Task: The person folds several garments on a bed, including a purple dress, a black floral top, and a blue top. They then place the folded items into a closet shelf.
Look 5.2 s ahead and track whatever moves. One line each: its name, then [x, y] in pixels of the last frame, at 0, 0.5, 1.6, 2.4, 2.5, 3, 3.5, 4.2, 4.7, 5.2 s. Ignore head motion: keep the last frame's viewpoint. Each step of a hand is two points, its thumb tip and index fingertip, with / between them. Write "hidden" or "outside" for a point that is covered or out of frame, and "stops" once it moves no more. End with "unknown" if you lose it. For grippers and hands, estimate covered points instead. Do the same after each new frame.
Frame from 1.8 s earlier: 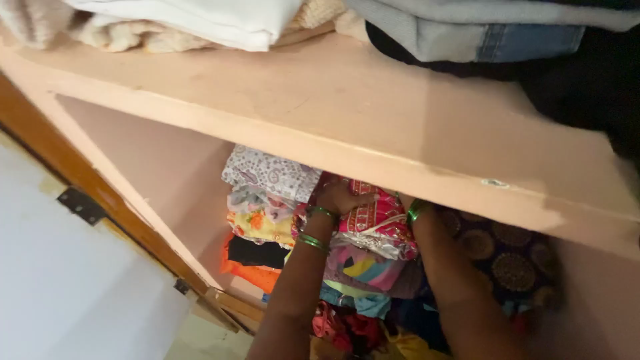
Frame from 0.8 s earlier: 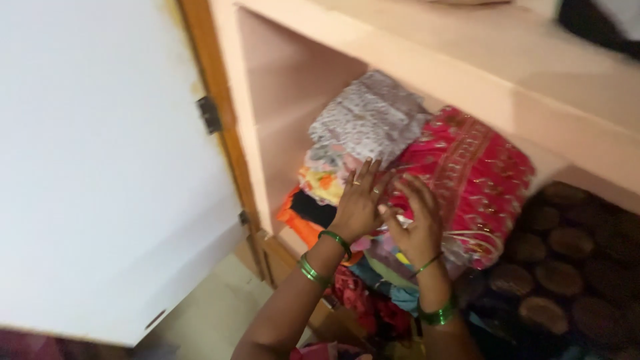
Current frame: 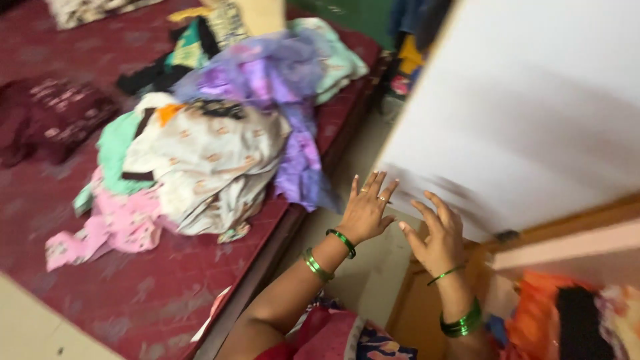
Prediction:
purple sheer floral dress: [265, 88] [265, 88] [262, 115] [275, 98] [277, 103] [237, 105] [219, 142] [220, 145] [240, 159] [187, 201]
left hand: [393, 221]/[395, 180] [291, 217]/[273, 179] [235, 190]/[219, 164] [249, 184]/[235, 161] [249, 186]/[236, 163] [231, 169]/[220, 158] [160, 202]/[164, 185] [122, 199]/[119, 186] [181, 201]/[172, 170] outside
right hand: [402, 225]/[415, 202] [296, 231]/[296, 205] [284, 201]/[292, 185] [286, 168]/[295, 173] [286, 165]/[296, 175] [203, 155]/[200, 146] [222, 157]/[216, 137] [201, 176]/[194, 165] [188, 185]/[184, 177] [221, 206]/[224, 195]

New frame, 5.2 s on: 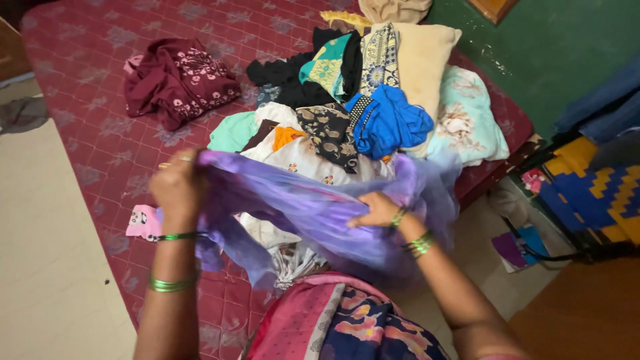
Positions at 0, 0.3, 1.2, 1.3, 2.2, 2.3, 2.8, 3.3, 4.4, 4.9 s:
purple sheer floral dress: [330, 215] [294, 214] [362, 159] [356, 170] [384, 175] [381, 179] [384, 185] [382, 188] [381, 184] [386, 180]
left hand: [199, 162]/[203, 152] [137, 140]/[136, 144] [235, 196]/[233, 192] [259, 221]/[256, 212] [293, 217]/[291, 214] [275, 208]/[274, 206] [309, 200]/[301, 217] [316, 214]/[333, 218] [327, 203]/[323, 197] [327, 221]/[319, 214]
right hand: [353, 227]/[358, 214] [409, 224]/[416, 212] [422, 191]/[431, 181] [406, 216]/[413, 205] [351, 218]/[352, 211] [360, 210]/[361, 206] [355, 227]/[358, 206] [350, 219]/[348, 212] [360, 207]/[371, 184] [363, 182]/[366, 181]

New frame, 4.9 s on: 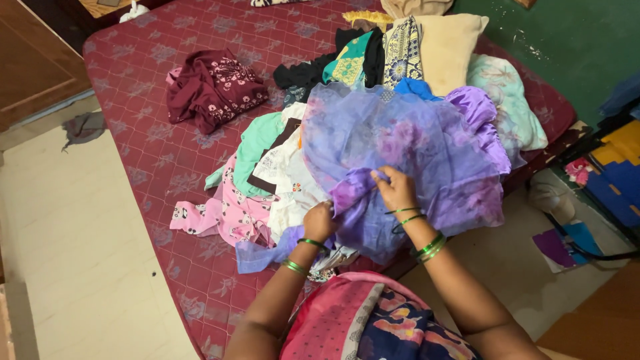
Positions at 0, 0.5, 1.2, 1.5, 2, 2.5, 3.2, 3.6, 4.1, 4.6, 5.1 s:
purple sheer floral dress: [398, 172] [398, 177] [399, 178] [396, 177] [401, 174] [396, 179] [390, 180] [406, 174] stops
left hand: [341, 215]/[333, 209] [291, 202]/[291, 192] [299, 198]/[303, 177] [300, 187]/[306, 182] [325, 242]/[303, 224] [277, 204]/[275, 211] [290, 150]/[284, 145] [349, 162]/[347, 151] [353, 162]/[353, 156] [345, 186]/[354, 159] [334, 183]/[349, 168]
right hand: [375, 175]/[378, 174] [431, 156]/[428, 158] [468, 171]/[471, 157] [426, 187]/[435, 178] [409, 171]/[412, 166] [426, 147]/[430, 142] [451, 152]/[452, 141] [385, 174]/[381, 165] [352, 189]/[355, 169] [359, 199]/[355, 166] [357, 204]/[366, 168]

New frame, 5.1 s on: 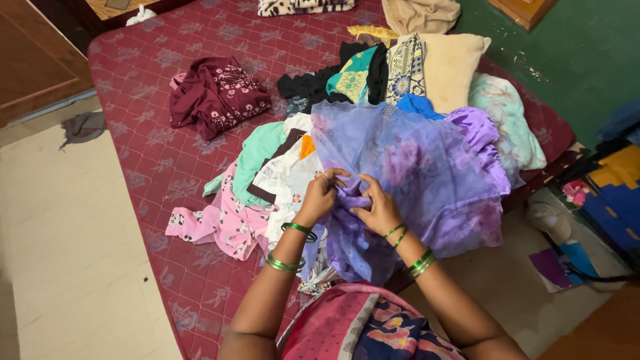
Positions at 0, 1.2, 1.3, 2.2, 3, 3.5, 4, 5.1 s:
purple sheer floral dress: [405, 182] [384, 175] [382, 179] [391, 183] [297, 233] [322, 110] [385, 186] [352, 166]
left hand: [331, 190]/[346, 175] [286, 165]/[296, 167] [289, 160]/[294, 162] [283, 191]/[286, 184] [81, 208]/[83, 209] [7, 127]/[12, 134] [187, 230]/[189, 219] [165, 258]/[168, 247]
right hand: [354, 211]/[362, 175] [351, 157]/[349, 149] [349, 158]/[349, 151] [333, 182]/[318, 163] [373, 187]/[375, 183] [477, 83]/[483, 74] [428, 259]/[426, 242] [342, 176]/[339, 166]

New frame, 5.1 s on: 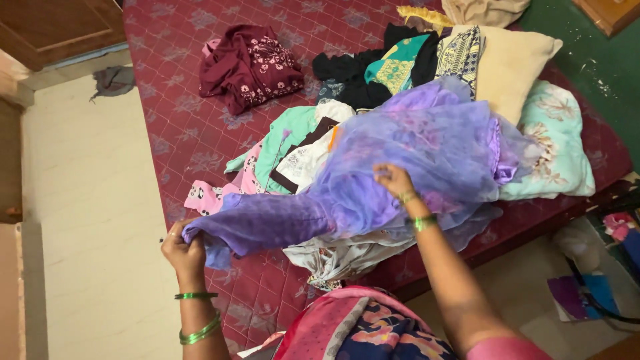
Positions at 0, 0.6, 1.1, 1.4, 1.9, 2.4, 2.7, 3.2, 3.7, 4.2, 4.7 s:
purple sheer floral dress: [390, 170] [412, 172] [435, 173] [439, 164] [434, 174] [422, 190] [418, 221] [425, 206] [430, 224] [434, 247] [447, 243]
left hand: [193, 230]/[197, 220] [312, 158]/[316, 146] [376, 189]/[387, 172] [385, 218]/[399, 207] [394, 199]/[406, 188] [412, 191]/[426, 180] [400, 186]/[408, 176] [441, 121]/[454, 105] [473, 151]/[484, 142] [487, 205]/[495, 192] [431, 239]/[440, 213]
right hand: [374, 176]/[373, 166] [360, 235]/[369, 209] [378, 222]/[400, 203] [394, 222]/[403, 212] [412, 259]/[406, 251] [409, 270]/[408, 260] [412, 269]/[411, 261] [468, 226]/[468, 219] [508, 218]/[511, 212] [489, 215]/[502, 200] [498, 214]/[505, 194]

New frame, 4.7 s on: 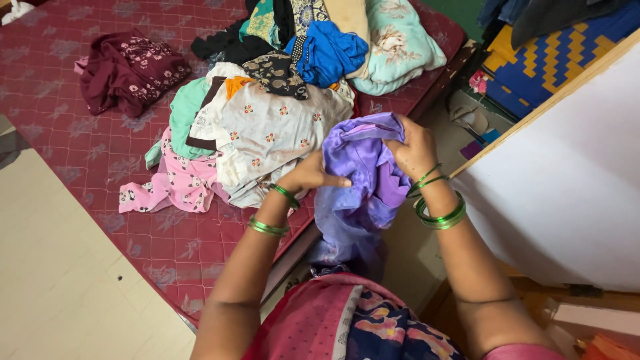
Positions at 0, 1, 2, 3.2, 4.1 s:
purple sheer floral dress: [360, 180] [364, 168] [316, 179] [352, 206] [362, 161]
left hand: [346, 182]/[346, 158] [372, 203]/[350, 162] [360, 185]/[357, 170] [333, 153]/[347, 155] [328, 89]/[334, 87]
right hand: [386, 137]/[385, 120] [396, 115]/[389, 103] [271, 66]/[248, 59] [348, 183]/[348, 157] [352, 121]/[374, 103]

